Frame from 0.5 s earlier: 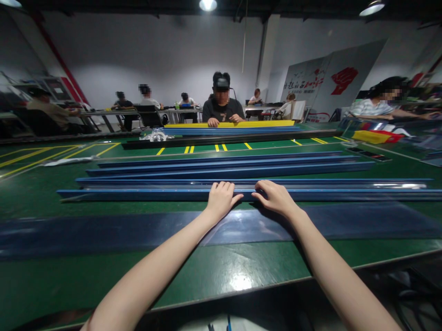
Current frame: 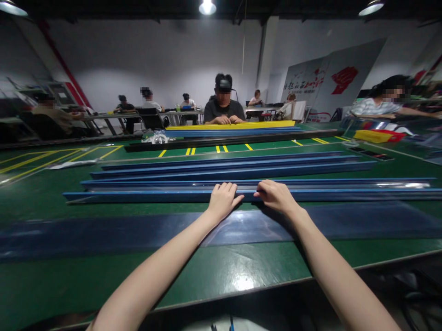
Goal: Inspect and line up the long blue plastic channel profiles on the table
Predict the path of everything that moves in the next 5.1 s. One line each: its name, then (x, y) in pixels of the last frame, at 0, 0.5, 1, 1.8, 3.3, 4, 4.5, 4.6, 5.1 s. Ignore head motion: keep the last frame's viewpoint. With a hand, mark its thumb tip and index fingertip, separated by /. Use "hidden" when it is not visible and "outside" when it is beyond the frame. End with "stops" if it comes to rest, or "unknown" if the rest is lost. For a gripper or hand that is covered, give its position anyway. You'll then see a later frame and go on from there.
long blue plastic channel profile: (256, 191) (264, 191) (264, 191) (273, 191) stops
right hand: (256, 192)/(259, 194) (266, 193)/(269, 194) (254, 194)/(258, 194) (268, 193)/(272, 195) (259, 194)/(261, 194) (255, 197)/(251, 192) stops

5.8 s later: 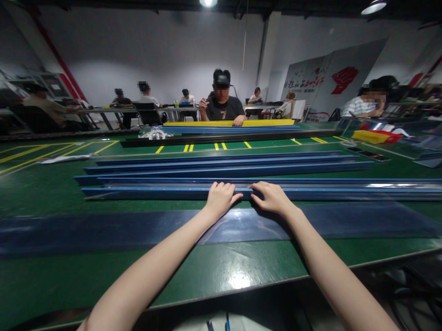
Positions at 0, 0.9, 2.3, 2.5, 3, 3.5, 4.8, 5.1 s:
long blue plastic channel profile: (274, 190) (273, 189) (274, 189) (274, 189) (282, 189) (289, 190) (300, 190) (300, 190)
right hand: (253, 195)/(249, 190) (254, 196)/(247, 187) (254, 191)/(258, 194) (253, 192)/(258, 194) (261, 191)/(266, 193) (265, 191)/(269, 193) (263, 190)/(268, 192) (258, 192)/(262, 192)

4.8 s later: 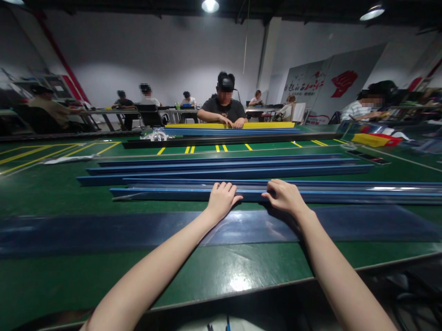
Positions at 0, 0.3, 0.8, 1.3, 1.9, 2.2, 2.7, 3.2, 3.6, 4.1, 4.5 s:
long blue plastic channel profile: (301, 192) (301, 193) (302, 192) (311, 193) stops
right hand: (264, 193)/(269, 195) (260, 194)/(263, 194) (254, 192)/(259, 195) (263, 192)/(270, 195) (254, 195)/(260, 193) (254, 194)/(260, 194) (254, 194)/(261, 194) (254, 194)/(264, 194) (254, 194)/(264, 194) (254, 194)/(263, 194) (253, 194)/(259, 195)

